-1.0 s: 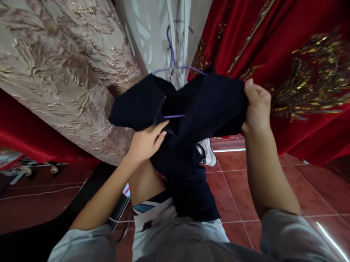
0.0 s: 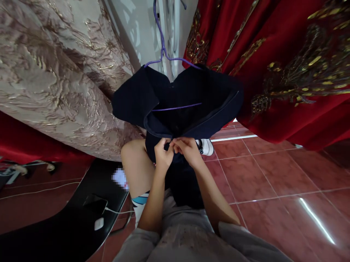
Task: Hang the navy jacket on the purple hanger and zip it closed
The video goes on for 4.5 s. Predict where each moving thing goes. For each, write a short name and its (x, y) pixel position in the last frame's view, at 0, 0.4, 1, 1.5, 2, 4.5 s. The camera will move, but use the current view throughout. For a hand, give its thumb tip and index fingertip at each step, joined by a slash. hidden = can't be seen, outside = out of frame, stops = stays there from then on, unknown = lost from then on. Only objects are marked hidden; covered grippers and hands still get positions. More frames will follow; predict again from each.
navy jacket: (178, 124) (173, 123) (165, 121) (187, 120) (180, 165) (185, 118)
left hand: (173, 142)/(173, 143) (182, 137)/(179, 137) (101, 86)/(109, 88) (149, 133)/(150, 137) (160, 137)/(172, 142) (134, 74)/(136, 75)
right hand: (172, 137)/(172, 146) (176, 73)/(169, 93) (160, 122)/(160, 131) (171, 135)/(172, 128) (160, 143)/(168, 145) (257, 67)/(215, 73)

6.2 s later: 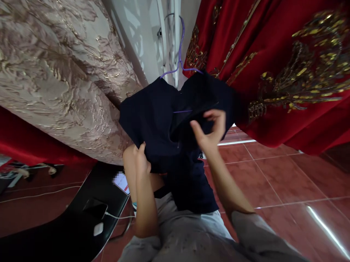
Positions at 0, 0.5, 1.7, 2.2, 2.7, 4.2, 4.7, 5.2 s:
navy jacket: (175, 131) (174, 128) (170, 129) (185, 150) (188, 161) (191, 132) (198, 125) (194, 121)
purple wire hanger: (180, 71) (180, 71) (180, 71) (180, 71) (180, 71) (180, 71) (181, 60) (172, 33)
right hand: (193, 123)/(201, 114) (178, 143)/(180, 152) (171, 124)/(175, 133) (182, 144)/(186, 131) (189, 121)/(183, 119) unknown

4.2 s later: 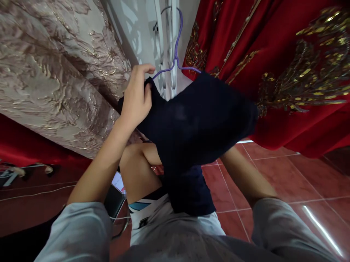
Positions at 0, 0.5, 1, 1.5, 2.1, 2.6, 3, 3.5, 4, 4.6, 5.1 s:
navy jacket: (189, 135) (195, 127) (191, 123) (168, 167) (174, 131) (173, 127) (168, 124) (168, 124) (170, 125) (170, 125) (168, 127)
purple wire hanger: (176, 69) (177, 59) (167, 29) (125, 139) (161, 66) (158, 79) stops
left hand: (157, 85)/(152, 73) (163, 90)/(168, 62) (140, 95)/(147, 82) (125, 141)/(122, 151) (160, 138)/(166, 122) (172, 135)/(170, 125) (168, 139)/(169, 134) (171, 144)/(170, 140) (173, 146)/(172, 140) (173, 148)/(166, 144) (179, 145)/(177, 141)

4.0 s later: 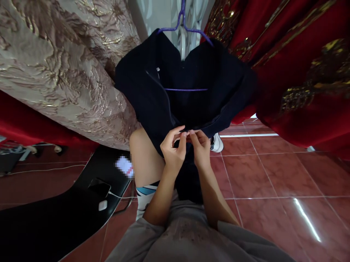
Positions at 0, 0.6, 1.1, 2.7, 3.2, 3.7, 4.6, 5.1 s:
navy jacket: (183, 109) (182, 109) (182, 111) (177, 116) (184, 149) (193, 155) (186, 140) (195, 118)
left hand: (185, 134)/(184, 127) (184, 135)/(176, 131) (189, 133)/(187, 129) unknown
right hand: (190, 131)/(188, 134) (188, 136)/(186, 142) (202, 38)/(191, 64) (170, 107)/(175, 116) (178, 137)/(185, 122) (202, 126)/(209, 130) (209, 101)/(205, 99) unknown

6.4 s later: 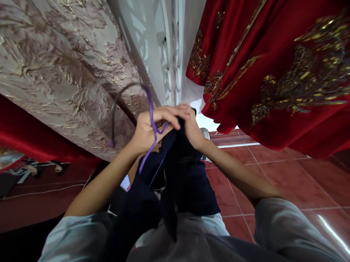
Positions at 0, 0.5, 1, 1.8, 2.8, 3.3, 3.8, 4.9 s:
navy jacket: (175, 175) (176, 126) (176, 130) (180, 126) (179, 129) (182, 133) (185, 131) (186, 169)
purple wire hanger: (156, 137) (183, 58) (183, 79) stops
left hand: (179, 123)/(174, 124) (140, 121)/(144, 116) (149, 137)/(146, 130) (169, 129)/(171, 131) (179, 139)/(178, 143) (178, 101)/(174, 103) (146, 125)/(148, 132) (179, 149)/(180, 147)
right hand: (172, 134)/(171, 106) (208, 97)/(221, 62) (181, 132)/(187, 126) (181, 140)/(179, 144) (190, 96)/(182, 109) (186, 102)/(184, 113) (178, 140)/(179, 148) (182, 145)/(176, 137)

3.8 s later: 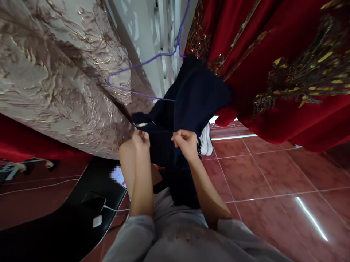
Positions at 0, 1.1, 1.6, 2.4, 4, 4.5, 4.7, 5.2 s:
navy jacket: (180, 124) (181, 168) (175, 152) (179, 142) (186, 130) (196, 122) (197, 121) (201, 106)
purple wire hanger: (171, 64) (171, 64) (171, 64) (171, 64) (171, 64) (182, 44) (184, 39) outside
left hand: (137, 117)/(140, 125) (174, 144)/(175, 142) (142, 137)/(140, 137) (135, 99)/(144, 86) (142, 66)/(139, 50) (150, 72)/(155, 59) (152, 69)/(167, 32) (149, 99)/(160, 94)
right hand: (173, 134)/(174, 143) (177, 141)/(171, 132) (174, 104)/(170, 93) (197, 104)/(205, 113) unknown

